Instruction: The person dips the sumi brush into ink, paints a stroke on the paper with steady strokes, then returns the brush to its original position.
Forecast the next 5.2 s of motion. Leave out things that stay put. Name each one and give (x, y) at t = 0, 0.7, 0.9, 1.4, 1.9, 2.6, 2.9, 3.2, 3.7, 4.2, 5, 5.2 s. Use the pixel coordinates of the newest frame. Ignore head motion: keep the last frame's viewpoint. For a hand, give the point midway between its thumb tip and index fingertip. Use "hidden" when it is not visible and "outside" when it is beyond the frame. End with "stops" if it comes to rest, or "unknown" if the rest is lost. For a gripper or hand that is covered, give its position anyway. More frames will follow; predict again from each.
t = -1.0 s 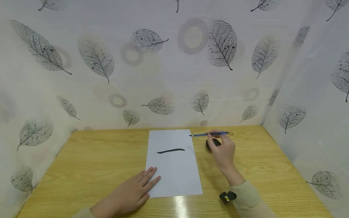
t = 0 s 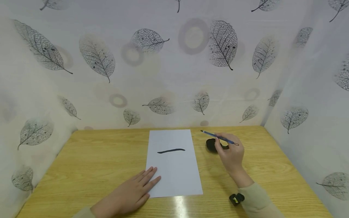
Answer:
blue sumi brush: (219, 137) (221, 143) (222, 144) (222, 147) (223, 149) (226, 152) (226, 155) (226, 157) (227, 158) (228, 161) (232, 162) (232, 161)
right hand: (217, 136) (219, 141) (221, 144) (221, 146) (223, 149) (226, 152) (226, 156) (226, 159) (227, 161) (227, 168) (234, 167) (235, 167)

